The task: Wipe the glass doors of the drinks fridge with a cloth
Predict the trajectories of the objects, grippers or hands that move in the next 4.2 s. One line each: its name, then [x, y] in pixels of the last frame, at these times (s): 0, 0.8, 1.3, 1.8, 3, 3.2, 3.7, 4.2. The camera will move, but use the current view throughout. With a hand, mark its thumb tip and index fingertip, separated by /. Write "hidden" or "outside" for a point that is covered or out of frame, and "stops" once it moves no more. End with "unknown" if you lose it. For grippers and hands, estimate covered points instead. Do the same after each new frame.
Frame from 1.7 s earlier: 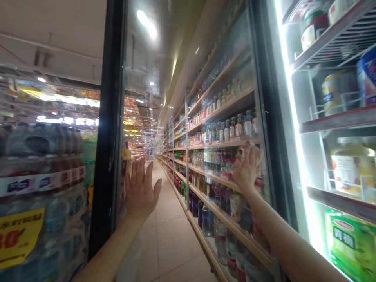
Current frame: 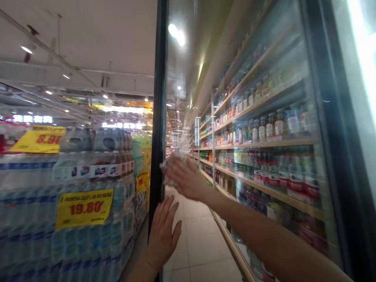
crumpled off-white cloth: [175, 168] [215, 211] [260, 162] [299, 184] [315, 169] [251, 180] [327, 193] [230, 193]
left hand: [175, 222]/[178, 206] [192, 203]/[191, 188] [194, 202]/[192, 187] [194, 201]/[193, 186] [191, 203]/[192, 188] [191, 202]/[192, 188] [194, 202]/[194, 186] [194, 202]/[192, 186]
right hand: [179, 183]/[171, 170] [219, 206]/[208, 192] [250, 182]/[251, 167] [275, 193]/[277, 176] [283, 172]/[296, 157] [264, 184]/[259, 169] [292, 202]/[304, 187] [240, 205]/[235, 189]

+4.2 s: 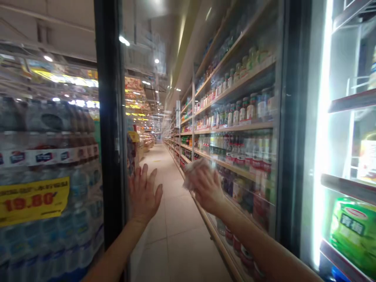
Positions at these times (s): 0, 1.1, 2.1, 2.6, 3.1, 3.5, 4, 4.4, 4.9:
crumpled off-white cloth: [197, 173] [150, 153] [148, 167] [180, 218] [171, 175] [173, 139] [206, 153] [220, 183] [206, 162]
left hand: [159, 185]/[156, 169] [161, 163]/[150, 149] [155, 192]/[154, 179] [175, 215]/[185, 204] [173, 194]/[180, 181] [183, 172]/[188, 158] [207, 171]/[212, 158] [214, 188]/[223, 178] [203, 180]/[201, 160]
right hand: [205, 183]/[201, 169] [185, 180]/[181, 167] [221, 188]/[215, 176] [223, 193]/[217, 181] [230, 199]/[224, 186] [240, 198]/[236, 184] [246, 201]/[242, 189] [248, 202]/[243, 189] [199, 180]/[198, 164]

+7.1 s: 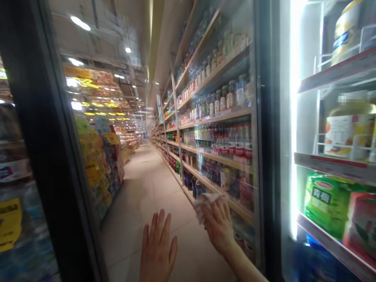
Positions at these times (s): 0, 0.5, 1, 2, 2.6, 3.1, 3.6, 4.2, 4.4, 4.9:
crumpled off-white cloth: [210, 207] [253, 200] [186, 196] [147, 151] [106, 172] [113, 146] [99, 215] [123, 156] [130, 162] [138, 162]
left hand: [171, 236]/[171, 217] [158, 239]/[155, 221] [146, 247]/[145, 226] [93, 272]/outside [8, 281]/outside outside outside [55, 231]/[39, 243] [67, 222]/[53, 233] [88, 219]/[76, 220]
right hand: [218, 214]/[212, 202] [229, 211]/[235, 199] [199, 200]/[191, 187] [148, 177]/[138, 163] [104, 199]/[88, 186] [108, 188]/[96, 172] [102, 217]/[84, 207] [124, 186]/[110, 172] [130, 188]/[115, 176] [145, 169]/[133, 157]

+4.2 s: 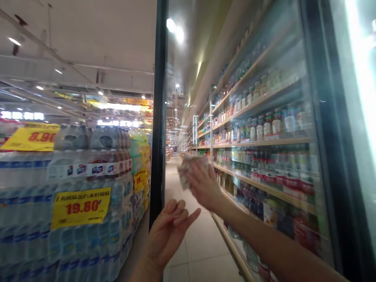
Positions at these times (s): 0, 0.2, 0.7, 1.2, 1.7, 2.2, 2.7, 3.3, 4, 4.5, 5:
crumpled off-white cloth: [193, 171] [196, 176] [204, 177] [236, 167] [253, 164] [246, 154] [315, 131] [197, 144] [202, 159] [184, 145] [203, 182]
left hand: [179, 214]/[170, 219] [181, 210]/[173, 215] [190, 212]/[180, 211] [195, 190]/[192, 191] [197, 190]/[195, 178] [190, 191]/[186, 175] [190, 191]/[186, 177] [188, 192]/[184, 176] [210, 165]/[209, 149] [205, 167]/[203, 151] [204, 179]/[210, 164]
right hand: [193, 194]/[185, 181] [196, 197]/[187, 186] [208, 184]/[200, 173] [232, 181]/[226, 169] [257, 178]/[253, 165] [250, 161]/[245, 149] [285, 134]/[292, 124] [202, 148]/[195, 136] [246, 185]/[244, 168] [259, 207]/[267, 190] [272, 217]/[266, 196]

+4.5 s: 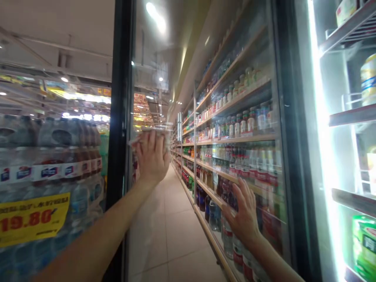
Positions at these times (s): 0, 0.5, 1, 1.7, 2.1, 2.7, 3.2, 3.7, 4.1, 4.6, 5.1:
crumpled off-white cloth: [150, 141] [172, 181] [143, 141] [146, 145] [154, 140] [183, 158] [146, 124] [202, 159] [179, 140] [216, 157] [275, 156]
left hand: [175, 165]/[173, 148] [174, 178]/[180, 162] [167, 169]/[166, 151] [168, 169]/[168, 151] [171, 164]/[172, 147] [180, 158]/[187, 144] [175, 155]/[180, 139] [203, 171]/[212, 156] [173, 160]/[163, 141] [173, 161]/[163, 143] [173, 162]/[164, 144]
right hand: [228, 203]/[234, 186] [240, 211]/[233, 192] [247, 222]/[232, 210] [249, 229]/[237, 225] [248, 228]/[236, 225] [254, 234]/[240, 219] [252, 218]/[244, 204] [224, 188]/[216, 173] [187, 148]/[189, 140] [227, 163]/[222, 150] [248, 161]/[251, 147]

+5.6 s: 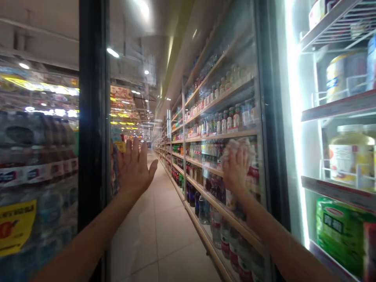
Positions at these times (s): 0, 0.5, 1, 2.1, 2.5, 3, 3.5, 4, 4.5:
crumpled off-white cloth: [238, 154] [222, 185] [254, 170] [152, 191] [123, 242] [186, 185] [207, 236] [210, 239] hidden
left hand: [157, 161]/[146, 142] [161, 188]/[157, 170] [154, 200]/[151, 182] [130, 257]/[130, 234] [116, 277]/[114, 252] [139, 255]/[138, 232] [147, 257]/[148, 237] [155, 258]/[154, 238] [218, 278]/[217, 250]
right hand: [226, 166]/[230, 152] [222, 191]/[220, 177] [229, 182]/[235, 167] [157, 202]/[145, 189] [126, 259]/[112, 245] [178, 212]/[171, 199] [209, 230]/[199, 218] [225, 241]/[219, 226] unknown

